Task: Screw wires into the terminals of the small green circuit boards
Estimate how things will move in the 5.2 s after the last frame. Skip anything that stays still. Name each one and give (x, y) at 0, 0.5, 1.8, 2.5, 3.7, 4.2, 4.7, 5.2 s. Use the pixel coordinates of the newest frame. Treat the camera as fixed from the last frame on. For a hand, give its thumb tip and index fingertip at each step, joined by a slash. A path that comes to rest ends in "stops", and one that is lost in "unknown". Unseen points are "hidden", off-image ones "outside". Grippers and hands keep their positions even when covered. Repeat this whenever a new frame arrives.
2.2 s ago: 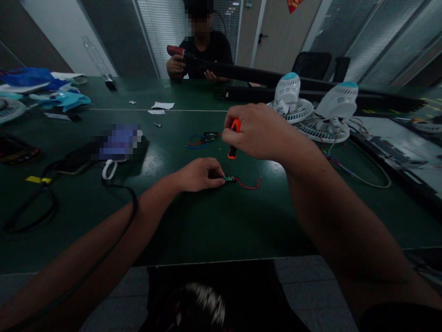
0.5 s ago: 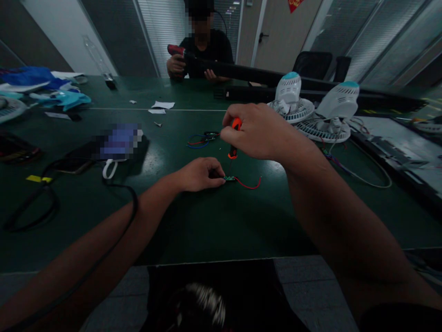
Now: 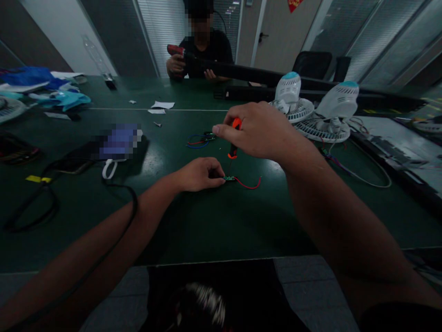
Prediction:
right hand: (216, 128)/(225, 133) (226, 134)/(223, 129) (225, 134)/(223, 125) (224, 131)/(224, 132) (227, 131)/(220, 125) (226, 135)/(222, 126) (211, 136)/(223, 131) (227, 131)/(222, 131)

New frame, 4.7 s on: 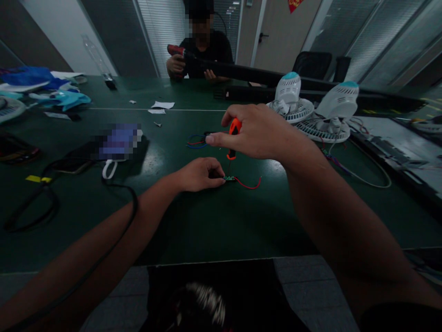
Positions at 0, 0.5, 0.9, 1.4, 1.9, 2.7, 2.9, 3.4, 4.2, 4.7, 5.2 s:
right hand: (211, 136)/(223, 131) (227, 131)/(222, 131) (226, 134)/(222, 127) (214, 128)/(227, 130) (229, 133)/(225, 126) (214, 124)/(227, 135) (226, 128)/(225, 131) (228, 133)/(227, 123) (215, 128)/(228, 133) (228, 132)/(224, 129) (222, 130)/(224, 130)

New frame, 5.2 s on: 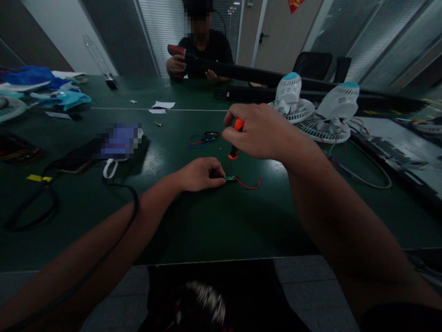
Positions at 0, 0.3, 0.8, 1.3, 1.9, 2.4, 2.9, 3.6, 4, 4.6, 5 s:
right hand: (222, 130)/(225, 130) (216, 119)/(226, 135) (228, 129)/(225, 123) (228, 126)/(224, 126) (229, 129)/(224, 126) (228, 132)/(223, 125) (219, 126)/(224, 131) (227, 133)/(223, 125) (227, 135)/(225, 125) (217, 125)/(225, 133) (228, 133)/(224, 126)

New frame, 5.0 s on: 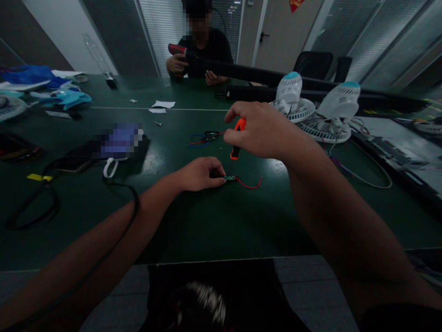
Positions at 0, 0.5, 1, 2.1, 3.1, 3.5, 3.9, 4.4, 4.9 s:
orange and black screwdriver: (237, 148) (236, 148) (237, 145) (237, 131) (239, 129) (241, 133) (240, 143) (238, 145) (245, 148)
small green circuit board with red wire: (231, 179) (231, 179) (229, 176) (218, 155) (217, 149) (218, 145) stops
left hand: (224, 182)/(223, 179) (224, 182)/(223, 179) (223, 178)/(225, 179) (212, 160)/(216, 158) (211, 154)/(214, 149) (212, 150)/(214, 145) stops
right hand: (228, 133)/(224, 125) (227, 132)/(226, 126) (229, 130)/(228, 127) (233, 117)/(234, 120) (235, 115)/(238, 120) (233, 126)/(242, 133) (236, 139)/(239, 144) (235, 143)/(236, 147) (240, 145)/(243, 149)

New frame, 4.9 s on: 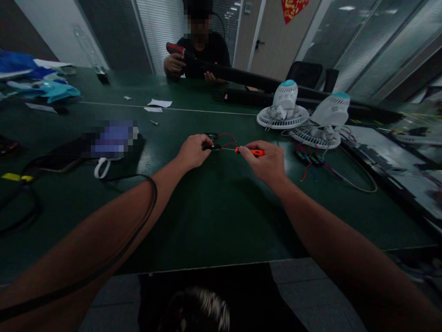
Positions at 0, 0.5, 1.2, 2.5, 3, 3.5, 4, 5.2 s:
orange and black screwdriver: (244, 151) (262, 142) hidden (224, 170) (246, 152) (263, 132) (247, 144) (237, 149)
small green circuit board with blue wire: hidden hidden hidden hidden (221, 177) (225, 180) (223, 181) (225, 186)
left hand: (209, 151)/(212, 146) (219, 160)/(217, 158) (214, 153)/(213, 154) (232, 197)/(219, 201) (217, 179)/(216, 168) (216, 182)/(216, 180) (217, 184)/(216, 183) (217, 188)/(217, 187)
right hand: (240, 148)/(242, 152) (260, 137)/(262, 144) unknown

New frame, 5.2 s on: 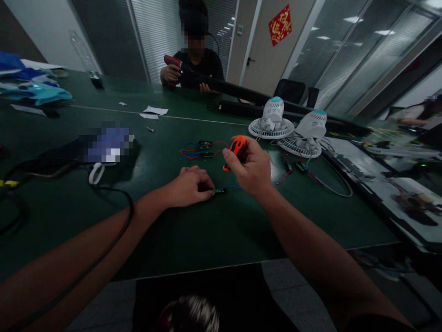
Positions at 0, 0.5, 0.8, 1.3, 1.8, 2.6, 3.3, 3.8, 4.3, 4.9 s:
orange and black screwdriver: (232, 157) (233, 157) (233, 157) (229, 158) (225, 157) stops
right hand: (224, 151)/(230, 144) (224, 151)/(231, 144) (224, 151)/(231, 144) (214, 156)/(224, 134) (209, 138)/(224, 149) (214, 145)/(220, 150) (218, 148)/(219, 148) (206, 145)/(220, 150) (217, 142)/(219, 147) (218, 145)/(216, 146)

